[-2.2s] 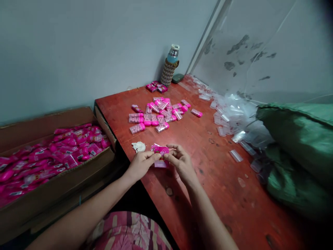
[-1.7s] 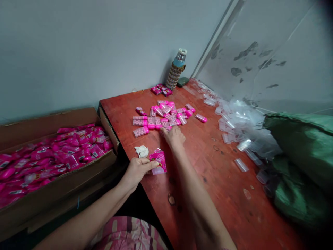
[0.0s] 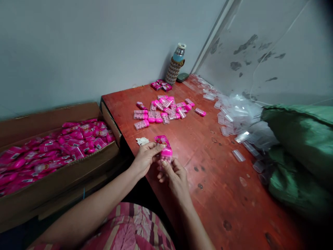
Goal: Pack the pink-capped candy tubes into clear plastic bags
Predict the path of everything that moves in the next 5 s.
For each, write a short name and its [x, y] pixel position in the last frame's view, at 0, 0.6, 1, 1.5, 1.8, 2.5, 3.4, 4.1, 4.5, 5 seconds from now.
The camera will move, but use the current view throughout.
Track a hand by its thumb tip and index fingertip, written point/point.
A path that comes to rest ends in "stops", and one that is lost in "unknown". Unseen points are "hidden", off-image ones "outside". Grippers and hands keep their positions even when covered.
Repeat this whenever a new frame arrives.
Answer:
pink printed plastic sleeve: [162, 144] [166, 145] [164, 145] [160, 146] [163, 150] [125, 128] hidden hidden hidden hidden
pink-capped candy tube: [166, 156] [167, 156] [166, 154] [163, 153] [164, 155] [129, 130] hidden hidden hidden hidden
pink printed plastic sleeve: hidden hidden hidden hidden hidden [160, 150] [160, 150] [167, 144] [163, 138] [155, 134]
pink-capped candy tube: [200, 112] [200, 112] [200, 112] [200, 112] [200, 112] [200, 112] [200, 112] [200, 112] [198, 109] [190, 140]
left hand: [164, 145]/[163, 148] [169, 150]/[167, 156] [169, 151]/[168, 158] [165, 151]/[164, 158] [168, 157]/[166, 164] [129, 137]/[137, 137] [159, 151]/[160, 144] [167, 146]/[167, 149] [163, 138]/[161, 144] [154, 133]/[154, 135]
right hand: [164, 161]/[162, 163] [166, 161]/[163, 163] [165, 160]/[163, 163] [163, 161]/[160, 163] [164, 162]/[162, 167] [167, 159]/[168, 159] [170, 161]/[169, 164] [171, 144]/[171, 139] [197, 106]/[200, 105] [194, 137]/[192, 134]

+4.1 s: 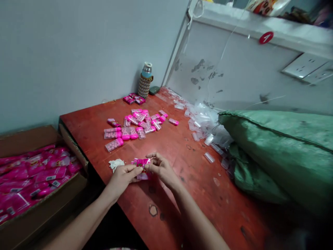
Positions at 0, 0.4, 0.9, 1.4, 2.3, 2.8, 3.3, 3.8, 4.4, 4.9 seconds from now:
pink printed plastic sleeve: [141, 167] [136, 160] [128, 157] [127, 168] [138, 167] [140, 169] [140, 172] hidden hidden hidden
pink-capped candy tube: [174, 122] [170, 120] [166, 152] [165, 163] [144, 178] [144, 179] [141, 177] hidden hidden hidden
left hand: [142, 169]/[142, 172] [137, 160]/[136, 167] [127, 156]/[127, 158] [126, 163]/[125, 164] [143, 170]/[141, 174] [146, 176]/[145, 185] [144, 177]/[145, 184] [105, 172]/[115, 168] [137, 176]/[139, 170] [143, 172]/[137, 185]
right hand: [145, 166]/[147, 159] [169, 118]/[171, 116] [169, 150]/[167, 148] [161, 167]/[165, 168] [142, 186]/[140, 187] [142, 185]/[141, 189] [144, 187]/[147, 181] [149, 179]/[149, 184] [147, 176]/[149, 170] [143, 173]/[145, 165]

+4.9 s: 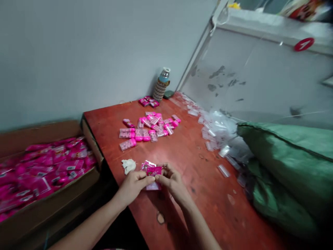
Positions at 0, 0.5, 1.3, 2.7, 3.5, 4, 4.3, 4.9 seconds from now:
pink printed plastic sleeve: [153, 176] [143, 166] [138, 165] [139, 170] [144, 169] [144, 172] [141, 173] [143, 176]
pink-capped candy tube: hidden hidden [161, 168] hidden [146, 181] [146, 183] [143, 183] [144, 187]
left hand: [155, 176]/[148, 188] [146, 165]/[145, 171] [141, 164]/[140, 167] [141, 169]/[141, 173] [147, 178]/[146, 183] [147, 184]/[145, 190] [145, 185]/[144, 193] [147, 188]/[144, 196]
right hand: [156, 177]/[158, 169] [173, 116]/[175, 114] [181, 146]/[179, 140] unknown

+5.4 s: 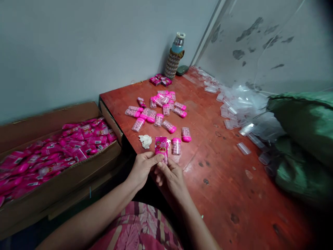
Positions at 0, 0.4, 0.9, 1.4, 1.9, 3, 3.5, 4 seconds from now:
pink printed plastic sleeve: [161, 147] [158, 146] [154, 146] [156, 148] [156, 150] hidden hidden hidden
pink-capped candy tube: [162, 156] [160, 157] [156, 158] [157, 160] [158, 156] hidden hidden hidden
pink printed plastic sleeve: hidden hidden [164, 147] [164, 147] [164, 147] [164, 147] [167, 144] [165, 160]
left hand: [163, 156]/[163, 163] [159, 153]/[161, 159] [155, 151]/[159, 158] [157, 152]/[158, 161] [159, 158]/[158, 167] [161, 150]/[164, 142] [166, 153]/[169, 145] [166, 157]/[165, 163]
right hand: [160, 162]/[158, 167] [163, 165]/[162, 164] [159, 167]/[160, 167] [160, 168]/[161, 167] [160, 162]/[163, 164] [174, 163]/[174, 168] [174, 146]/[177, 142] [179, 145]/[181, 147]

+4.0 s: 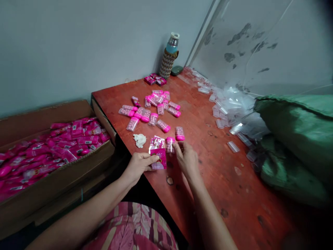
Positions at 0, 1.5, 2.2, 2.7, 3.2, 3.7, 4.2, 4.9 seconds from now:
pink printed plastic sleeve: [158, 159] [156, 146] [157, 146] [159, 151] hidden hidden hidden hidden
pink-capped candy tube: [170, 145] [160, 157] [160, 156] [160, 156] hidden hidden hidden hidden
pink printed plastic sleeve: [157, 144] [157, 144] [157, 144] [157, 144] [157, 144] [157, 144] [164, 153] [148, 137]
pink-capped candy tube: [180, 133] [180, 133] [180, 133] [180, 133] [180, 133] [180, 133] [180, 133] [183, 141]
left hand: [159, 156]/[158, 162] [161, 152]/[158, 157] [161, 154]/[161, 159] [162, 158]/[162, 162] [126, 138]/[124, 131] [156, 148]/[161, 145] [163, 154]/[163, 157] [150, 140]/[149, 141]
right hand: [173, 145]/[174, 146] [160, 164]/[161, 164] [160, 161]/[161, 161] [160, 164]/[163, 160] [163, 159]/[163, 163] [166, 154]/[167, 155] [168, 151]/[167, 146] [182, 146]/[184, 146]

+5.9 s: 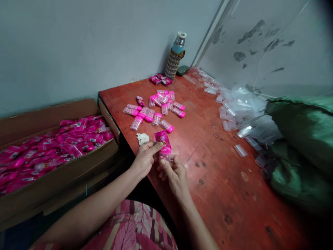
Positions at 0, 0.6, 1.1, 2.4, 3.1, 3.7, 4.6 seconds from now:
pink printed plastic sleeve: [160, 143] [160, 143] [160, 143] [160, 143] [159, 152] [149, 144] [165, 144]
pink-capped candy tube: [166, 126] [166, 126] [166, 126] [166, 126] [166, 126] [177, 130] [167, 155]
left hand: [163, 143]/[163, 146] [167, 147]/[167, 153] [168, 151]/[167, 158] [160, 146]/[161, 143] [162, 150]/[163, 153] [152, 140]/[151, 144] [162, 142]/[163, 146]
right hand: [164, 160]/[164, 160] [164, 158]/[165, 158] [164, 159]/[164, 162] [169, 156]/[168, 160] [169, 143]/[167, 140] [177, 132]/[179, 132] [165, 161]/[163, 164]

